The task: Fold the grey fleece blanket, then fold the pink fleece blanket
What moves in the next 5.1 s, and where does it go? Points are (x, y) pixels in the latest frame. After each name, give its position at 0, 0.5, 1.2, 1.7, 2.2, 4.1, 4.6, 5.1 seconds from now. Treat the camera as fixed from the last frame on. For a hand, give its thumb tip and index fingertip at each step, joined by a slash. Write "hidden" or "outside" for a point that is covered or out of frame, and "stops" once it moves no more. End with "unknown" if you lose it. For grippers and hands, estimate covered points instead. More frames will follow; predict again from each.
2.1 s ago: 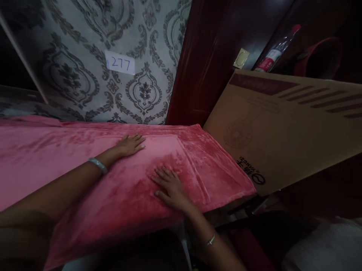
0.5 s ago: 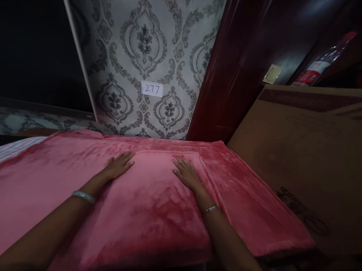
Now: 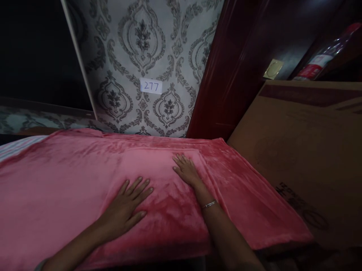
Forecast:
left hand: (145, 214)/(154, 191) (146, 227)/(158, 201) (147, 213)/(159, 204) (174, 222)/(186, 201) (187, 225)/(201, 221) unknown

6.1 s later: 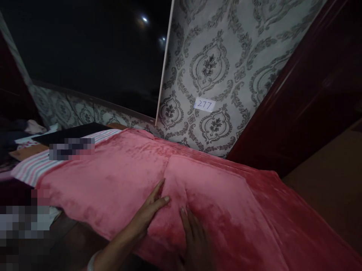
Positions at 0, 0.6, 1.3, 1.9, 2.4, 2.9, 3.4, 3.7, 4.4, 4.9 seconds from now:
folded pink fleece blanket: (209, 205) (209, 205) (209, 205) (215, 202) (232, 192) (275, 180) (189, 179) (195, 190) stops
left hand: (167, 195)/(166, 179) (152, 202)/(158, 187) (151, 201)/(157, 185) (157, 193)/(159, 181) (192, 184)/(184, 165) unknown
right hand: (178, 245)/(183, 213) (180, 246)/(182, 218) (185, 255)/(179, 213) (198, 223)/(190, 201) (286, 225)/(272, 204) outside (285, 214)/(274, 204) (262, 225)/(257, 221) (272, 219)/(279, 205) (214, 193)/(216, 181)

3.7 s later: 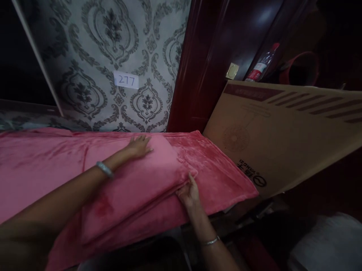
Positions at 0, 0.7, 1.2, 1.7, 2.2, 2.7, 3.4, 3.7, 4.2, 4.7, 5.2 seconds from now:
left hand: (151, 151)/(150, 139) (147, 193)/(150, 174) (144, 197)/(147, 179) (100, 194)/(100, 180) (113, 156)/(110, 148) (100, 152)/(98, 147) (130, 143)/(126, 140) (129, 146)/(125, 143) (112, 146)/(109, 145) (88, 153)/(78, 148) (123, 184)/(122, 169)
right hand: (186, 172)/(183, 171) (188, 165)/(192, 154) (154, 168)/(155, 158) (149, 168)/(150, 157) (88, 229)/(81, 201) (124, 159)/(123, 152) (141, 151)/(137, 148) (149, 142)/(149, 138) (153, 144)/(155, 140) (153, 143)/(155, 137) (142, 170)/(144, 158)

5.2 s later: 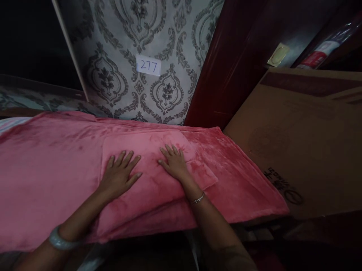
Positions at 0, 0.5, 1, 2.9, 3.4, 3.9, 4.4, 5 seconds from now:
left hand: (139, 173)/(138, 158) (112, 192)/(116, 170) (111, 205)/(116, 177) unknown
right hand: (158, 161)/(160, 149) (136, 200)/(132, 180) (175, 178)/(172, 164) (191, 174)/(198, 162) (191, 174)/(198, 162) (195, 167)/(200, 156) (178, 169)/(182, 156) (174, 142)/(174, 135)

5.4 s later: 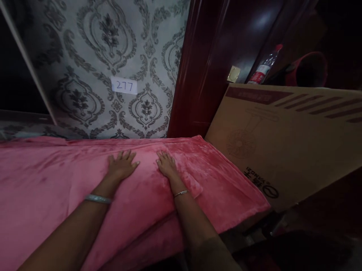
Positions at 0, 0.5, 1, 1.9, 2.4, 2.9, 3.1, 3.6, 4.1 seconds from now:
left hand: (138, 161)/(135, 153) (115, 163)/(108, 156) (114, 164)/(103, 158) (127, 210)/(124, 190) (124, 209)/(121, 188) (123, 211)/(119, 189) (133, 203)/(131, 182) (155, 208)/(154, 186) (107, 221)/(102, 200)
right hand: (157, 160)/(158, 153) (150, 151)/(151, 145) (148, 152)/(151, 146) (149, 153)/(153, 147) (149, 162)/(152, 153) (165, 171)/(163, 163) (165, 171)/(164, 163) (167, 173)/(164, 165) (167, 174)/(163, 166)

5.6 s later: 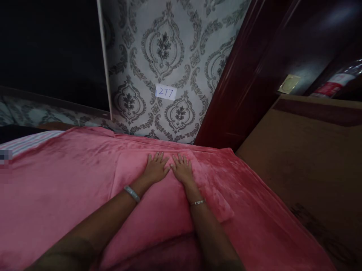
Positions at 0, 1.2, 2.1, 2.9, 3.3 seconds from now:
left hand: (171, 166)/(169, 157) (165, 239)/(171, 208) unknown
right hand: (172, 163)/(173, 154) (179, 180)/(180, 169) (223, 196)/(222, 188) (214, 202)/(209, 195) (204, 204)/(206, 194)

